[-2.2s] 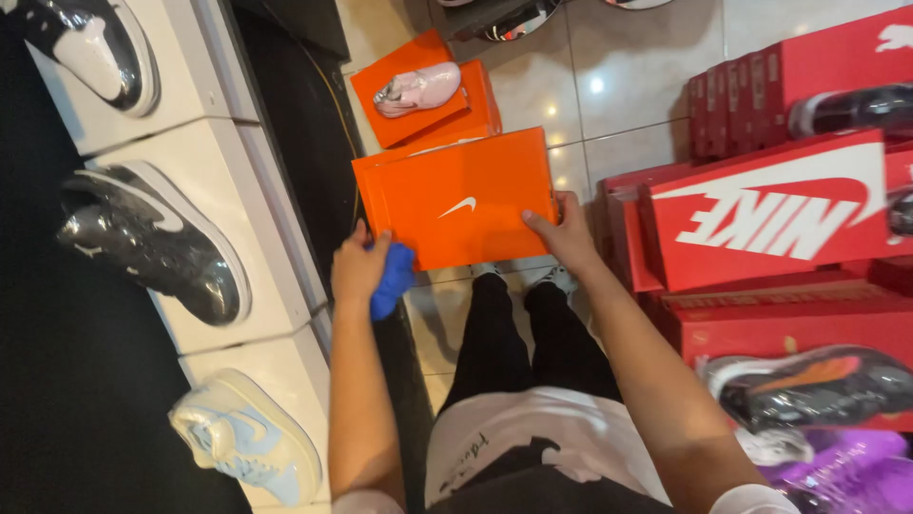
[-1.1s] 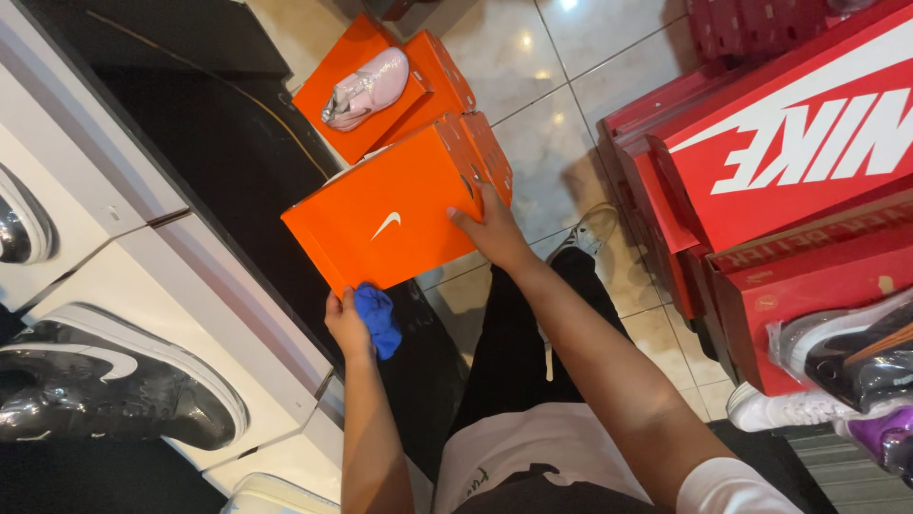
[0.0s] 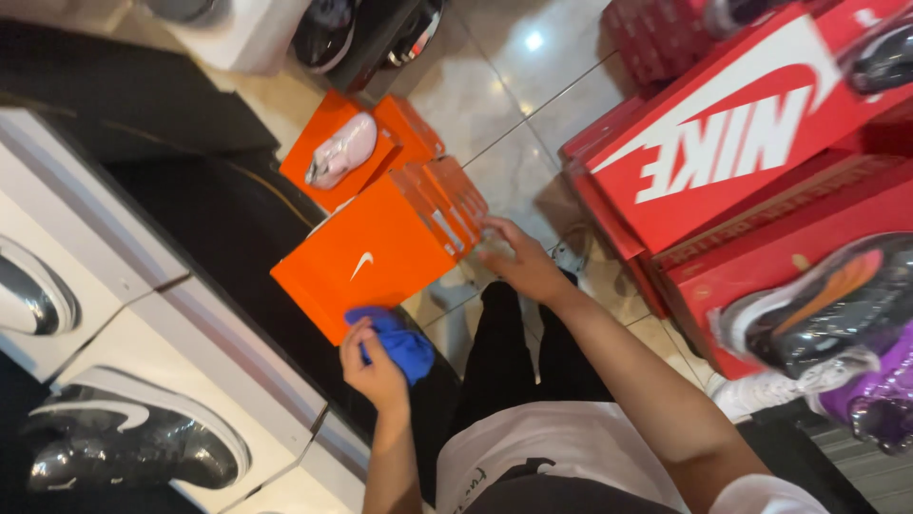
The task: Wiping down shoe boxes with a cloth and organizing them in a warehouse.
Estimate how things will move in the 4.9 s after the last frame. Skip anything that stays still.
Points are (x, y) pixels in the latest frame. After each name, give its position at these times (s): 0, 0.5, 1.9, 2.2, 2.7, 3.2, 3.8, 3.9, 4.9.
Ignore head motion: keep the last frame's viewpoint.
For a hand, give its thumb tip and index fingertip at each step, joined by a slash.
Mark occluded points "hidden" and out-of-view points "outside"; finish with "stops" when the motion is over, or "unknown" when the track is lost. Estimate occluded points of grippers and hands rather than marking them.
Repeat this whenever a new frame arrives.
blue cloth: (399, 344) (762, 183) (842, 161) outside outside outside outside outside outside
red Nike shoe box: (718, 140) (718, 140) (742, 162) (795, 125) (907, 115) outside outside outside outside
left hand: (368, 329)/(373, 324) (689, 151)/(685, 118) (726, 157)/(700, 114) (764, 116)/(737, 74) (808, 63)/(833, 14) outside outside outside outside
right hand: (473, 254)/(475, 215) (758, 190)/(800, 158) (753, 180)/(836, 134) (813, 140)/(910, 81) outside outside outside outside outside

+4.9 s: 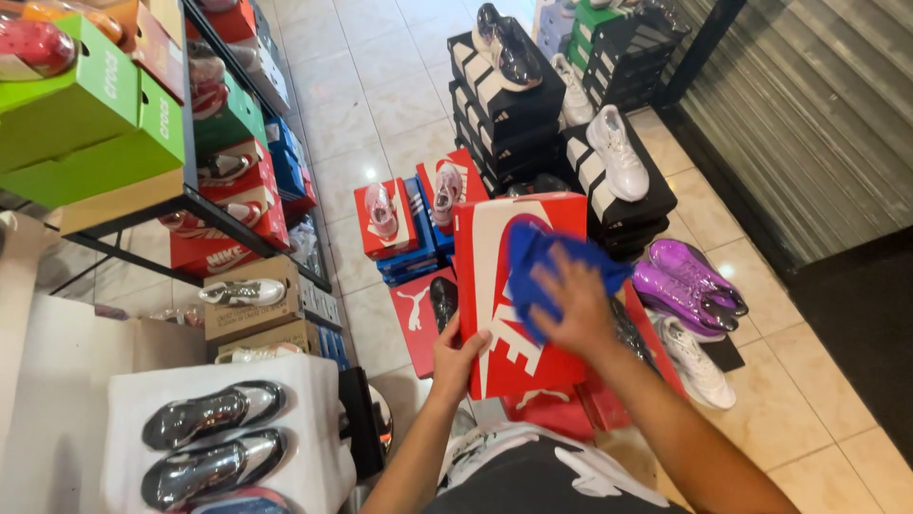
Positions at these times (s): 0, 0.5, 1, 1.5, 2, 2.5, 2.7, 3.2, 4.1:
blue cloth: (553, 271) (546, 282) (539, 298) (552, 304) (522, 290) (501, 319) (503, 263) (489, 285) (556, 261)
red Nike shoe box: (521, 296) (487, 293) (473, 299) (471, 293) (461, 292) (469, 288) (487, 307) (501, 314) (452, 291)
left hand: (495, 335)/(469, 305) (460, 333)/(439, 313) (442, 342)/(432, 328) (442, 342)/(424, 318) (431, 333)/(429, 322) (449, 335)/(405, 303) (464, 348)/(422, 309) (471, 351)/(445, 314) (437, 322)/(456, 328)
right hand: (529, 305)/(530, 266) (533, 316)/(544, 266) (541, 325)/(543, 287) (549, 320)/(557, 277) (516, 298)/(523, 258) (480, 372)/(463, 341) (501, 299)/(493, 260) (478, 312)/(460, 283) (533, 302)/(548, 275)

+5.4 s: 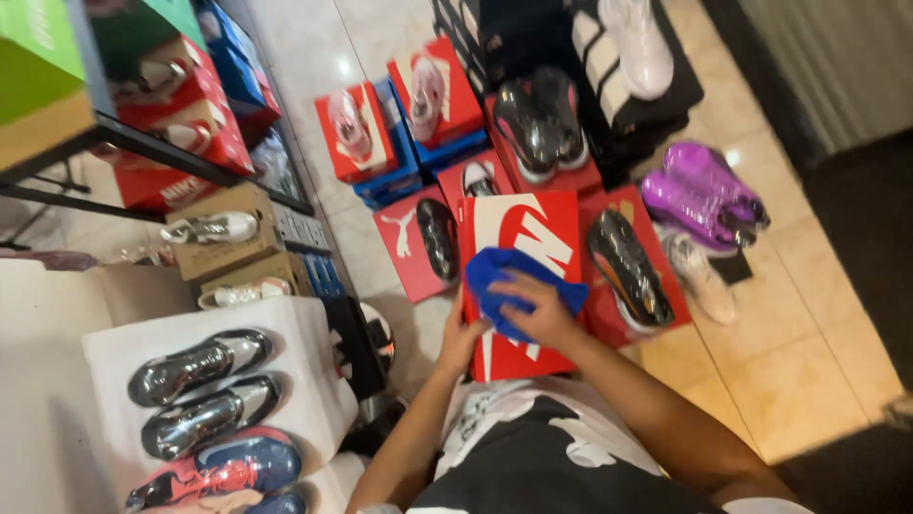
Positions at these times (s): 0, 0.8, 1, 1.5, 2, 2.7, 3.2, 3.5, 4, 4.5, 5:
blue cloth: (514, 287) (536, 309) (527, 304) (464, 296) (488, 337) (493, 345) (580, 255) (577, 285) (560, 307) (596, 320) (587, 328)
red Nike shoe box: (522, 283) (531, 306) (535, 306) (535, 306) (535, 306) (531, 310) (549, 298) (542, 302) stops
left hand: (491, 317)/(465, 277) (515, 329)/(493, 310) (525, 332)/(505, 296) (483, 306)/(486, 299) (486, 341)/(499, 336) (466, 327)/(486, 329) (588, 260)/(579, 234) (583, 314)/(582, 291) (567, 320)/(558, 294) (603, 329)/(603, 302) (590, 347)/(589, 326)
right hand: (502, 310)/(490, 289) (526, 304)/(533, 286) (520, 299)/(521, 281) (528, 349)/(530, 299) (527, 348)/(531, 298) (528, 346)/(530, 296) (615, 326)/(612, 274) (616, 339)/(608, 285) (621, 337)/(603, 282) (613, 335)/(602, 282) (611, 340)/(601, 286)

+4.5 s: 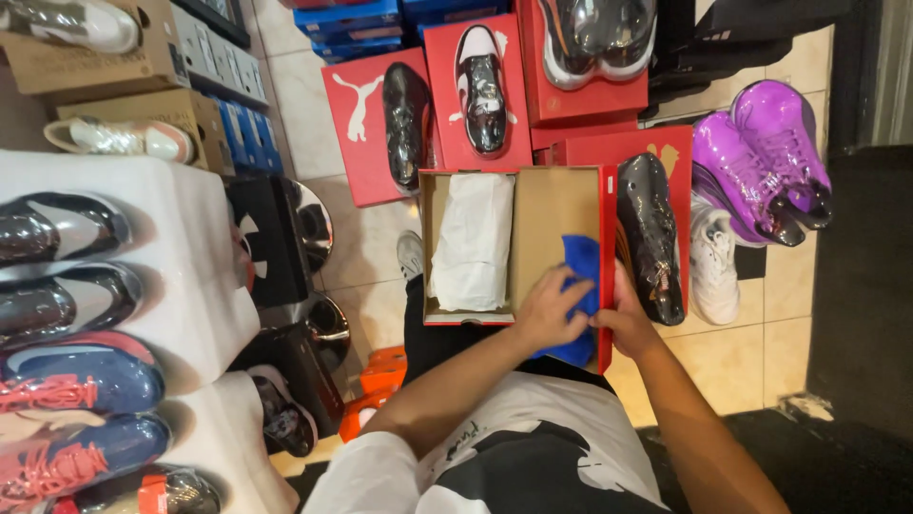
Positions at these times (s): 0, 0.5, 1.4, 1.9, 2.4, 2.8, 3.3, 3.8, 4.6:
blue cloth: (578, 300) (562, 302) (524, 266) (368, 282) (437, 270) (401, 279) (418, 306) (492, 315) (457, 377)
red Nike shoe box: (516, 254) (513, 254) (511, 255) (491, 235) (506, 237) (469, 248) (513, 236) (614, 310) (528, 464)
left hand: (582, 312)/(595, 281) (558, 324)/(565, 300) (523, 265)/(525, 243) (373, 266)/(378, 251) (459, 231)/(440, 209) (432, 246)/(416, 211) (431, 253)/(437, 215) (577, 265)/(549, 191) (526, 409)/(552, 371)
right hand: (592, 324)/(600, 253) (588, 328)/(597, 258) (556, 324)/(582, 254) (436, 282)/(457, 227) (489, 285)/(510, 249) (489, 283)/(495, 250) (566, 329)/(621, 319) (622, 422)/(652, 399) outside

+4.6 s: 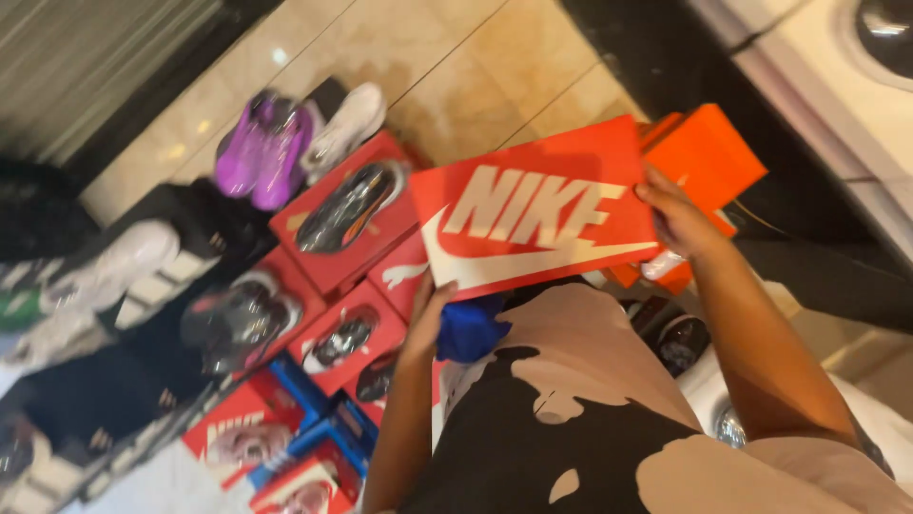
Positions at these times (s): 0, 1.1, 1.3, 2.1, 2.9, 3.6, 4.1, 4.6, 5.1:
blue cloth: (469, 328) (429, 361) (449, 390) (692, 497) (644, 461) (736, 509) outside outside outside
red Nike shoe box: (535, 210) (337, 302) (346, 350) outside (565, 474) outside outside outside outside
left hand: (460, 278)/(443, 251) (372, 357)/(347, 376) (395, 402)/(375, 425) outside (627, 502)/outside outside outside outside outside
right hand: (637, 192)/(631, 162) (401, 292)/(376, 270) (377, 302)/(356, 294) outside (530, 485)/(484, 466) outside outside outside outside

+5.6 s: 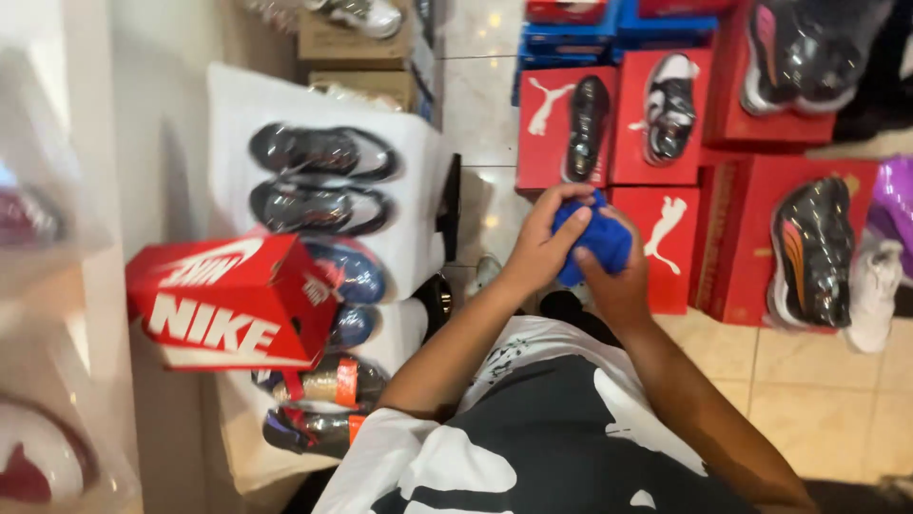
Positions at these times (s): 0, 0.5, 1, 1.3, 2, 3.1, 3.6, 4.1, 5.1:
blue cloth: (595, 240) (672, 234) (649, 269) (642, 261) (645, 279) (801, 299) (628, 225) (519, 173) (614, 297)
black shoe with orange stripe: (812, 253) (812, 253) (812, 253) (812, 253) (812, 253) (829, 238) (645, 136) (542, 123) (555, 109)
red Puma box with white logo: (659, 246) (659, 246) (659, 246) (659, 246) (641, 244) (638, 249) stops
left hand: (587, 212)/(592, 191) (606, 235)/(592, 229) (604, 218)/(588, 211) (608, 223)/(595, 216) (602, 217)/(581, 211) (845, 185)/(835, 151) (639, 81)/(636, 69) (534, 88)/(530, 76) (621, 213)/(611, 195)
right hand: (573, 253)/(605, 212) (642, 249)/(701, 231) (615, 268)/(640, 251) (605, 256)/(637, 239) (628, 291)/(642, 271) (827, 292)/(864, 287) (639, 195)/(666, 199) (537, 150)/(560, 165) (646, 280)/(639, 294)

